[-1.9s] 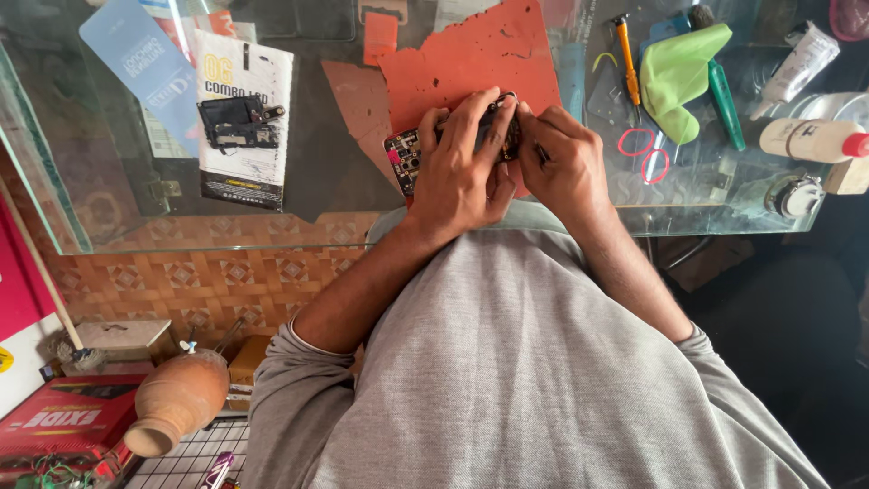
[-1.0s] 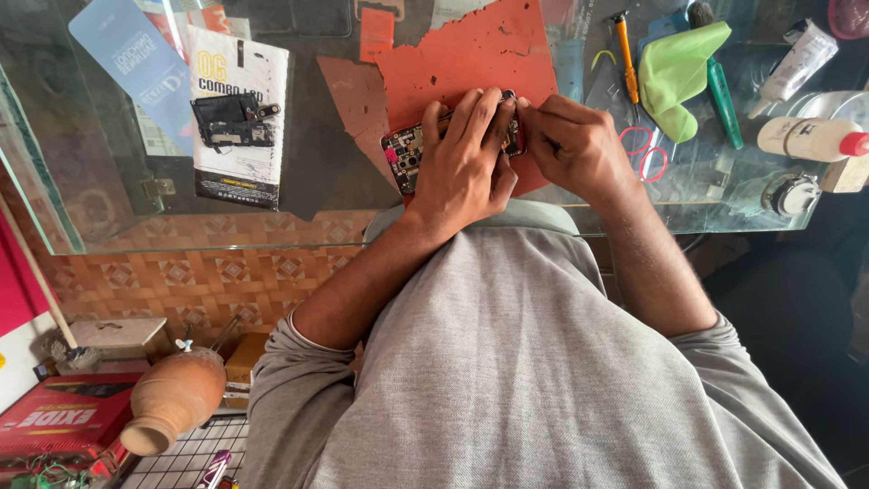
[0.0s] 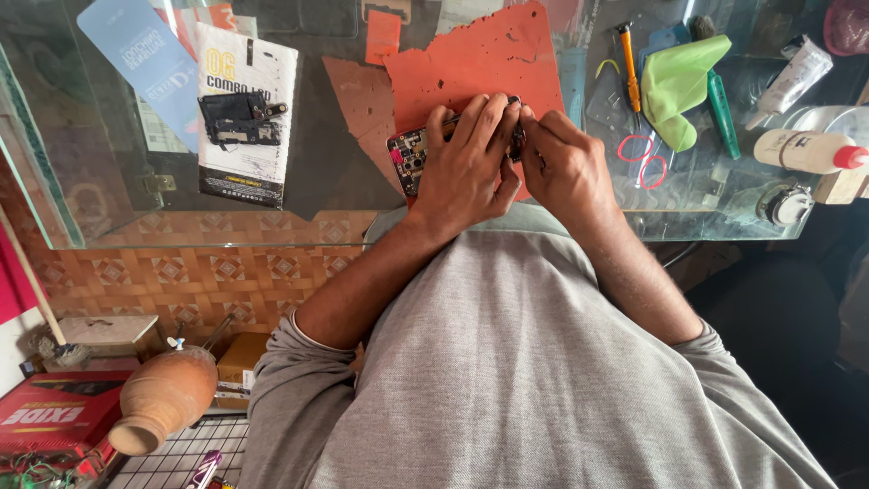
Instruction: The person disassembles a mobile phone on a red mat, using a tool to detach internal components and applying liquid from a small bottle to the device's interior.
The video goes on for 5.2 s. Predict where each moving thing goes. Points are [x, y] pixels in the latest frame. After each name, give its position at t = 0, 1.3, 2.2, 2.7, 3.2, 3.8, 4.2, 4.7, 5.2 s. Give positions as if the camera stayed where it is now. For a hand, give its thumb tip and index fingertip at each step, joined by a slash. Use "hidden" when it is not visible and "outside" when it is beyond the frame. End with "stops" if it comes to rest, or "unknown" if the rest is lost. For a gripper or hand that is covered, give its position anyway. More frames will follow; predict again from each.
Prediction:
metal tweezers: [538, 158] [553, 148] [551, 138] [566, 129] [568, 119] [570, 117] [555, 136] stops
torn red mat: [475, 82] [475, 82] [475, 82] [475, 82] [475, 82] [525, 108] [526, 110] [521, 98] [550, 114]
left hand: [509, 165]/[513, 104] [510, 171]/[513, 103] [506, 166]/[509, 106] [511, 106]/[512, 89] [523, 98]/[510, 104] [508, 77]/[491, 85] [500, 75]/[488, 87] [481, 77]/[472, 86] [500, 98]/[511, 88]
right hand: [528, 144]/[520, 113] [538, 131]/[523, 114] [537, 128]/[523, 114] [568, 122]/[564, 109] [568, 121]/[563, 107] [571, 131]/[562, 117] [559, 143]/[544, 131] stops

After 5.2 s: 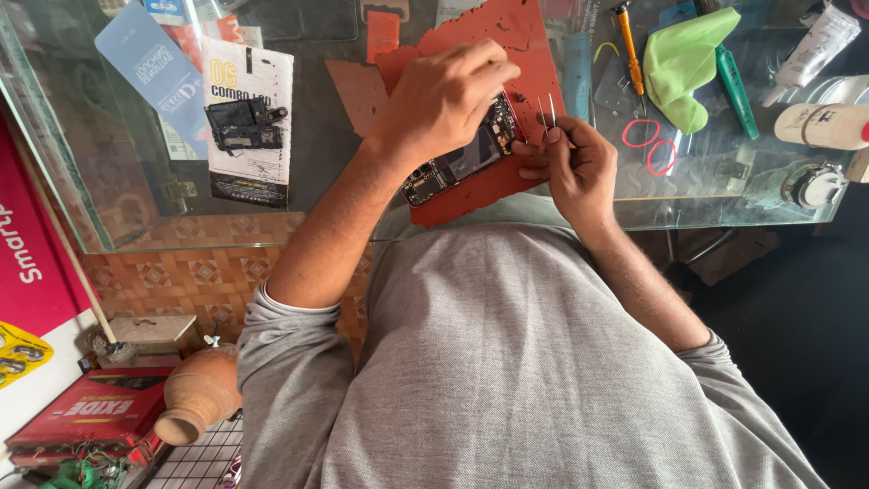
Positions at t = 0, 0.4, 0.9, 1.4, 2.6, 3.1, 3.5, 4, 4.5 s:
metal tweezers: [550, 124] [554, 120] [555, 120] [554, 120] [541, 166] [541, 178] stops
left hand: [491, 88]/[501, 78] [489, 83]/[479, 98] [496, 69]/[491, 74] [521, 81]/[535, 29] [510, 158]/[517, 145] [504, 164]/[517, 138] stops
right hand: [557, 127]/[538, 122] [557, 126]/[541, 119] [558, 126]/[541, 120] [560, 125]/[541, 127] [539, 181]/[532, 162] [538, 178]/[536, 169] [536, 176]/[532, 168] [534, 177]/[531, 170] [536, 169]/[536, 170]

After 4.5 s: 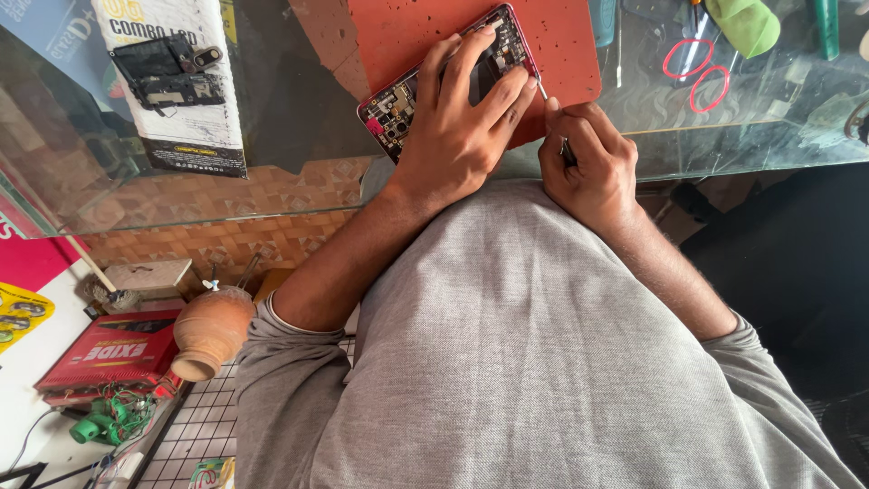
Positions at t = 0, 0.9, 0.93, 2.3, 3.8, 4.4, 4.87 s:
opened mobile phone: [449, 84] [448, 83] [448, 84] [448, 85] [448, 70] [440, 64] [438, 60]
metal tweezers: [558, 125] [556, 118] [555, 120] [556, 121] [565, 76] [549, 99] [553, 104]
left hand: [511, 110]/[523, 78] [509, 107]/[522, 75] [511, 105]/[522, 74] [511, 106]/[522, 74] [536, 77]/[550, 45] [507, 81]/[519, 42] [503, 82]/[513, 45]
right hand: [551, 119]/[551, 122] [554, 124]/[547, 114] [553, 124]/[546, 113] [552, 123]/[545, 108] [551, 110]/[556, 76] [536, 96]/[530, 82] [544, 98]/[537, 74]

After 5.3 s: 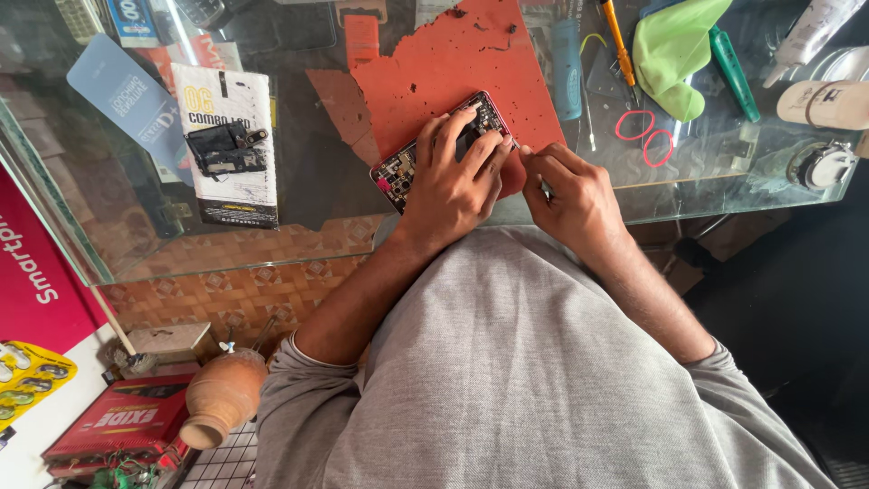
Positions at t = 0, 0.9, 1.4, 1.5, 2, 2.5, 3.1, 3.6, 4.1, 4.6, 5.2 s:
opened mobile phone: [443, 153] [440, 155] [437, 154] [437, 154] [435, 152] [431, 157] [454, 165] [454, 165] [439, 154] [444, 129] [436, 128]
metal tweezers: [540, 179] [526, 152] [523, 151] [520, 150] [525, 148] [516, 139] [557, 144] [565, 136] [560, 138] [566, 147] [536, 191]
torn red mat: [459, 87] [459, 87] [459, 87] [459, 87] [459, 87] [459, 87] [459, 87] [459, 87] [459, 87] [482, 85] [475, 102]
left hand: [497, 164]/[506, 137] [498, 163]/[500, 127] [499, 161]/[492, 121] [499, 164]/[493, 126] [498, 160]/[491, 123] [491, 156]/[476, 119] [477, 103]/[466, 118] [490, 72]/[451, 89] [508, 161]/[490, 88] [492, 190]/[528, 116] [495, 181]/[501, 160]
right hand: [530, 170]/[523, 159] [514, 146]/[507, 132] [508, 142]/[501, 126] [508, 138]/[504, 124] [509, 136]/[504, 126] [503, 129]/[492, 107] [552, 143]/[553, 141] [560, 145]/[560, 128] [561, 145]/[565, 131] [570, 155]/[571, 136] [531, 194]/[522, 175]

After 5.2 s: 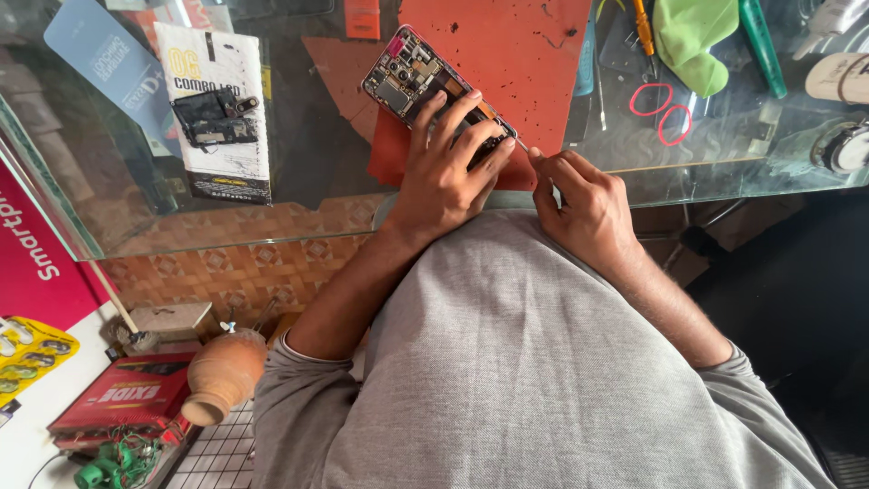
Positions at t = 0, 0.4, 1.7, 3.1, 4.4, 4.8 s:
right hand: [540, 177]/[531, 157] [537, 172]/[528, 147] [542, 166]/[532, 153] stops

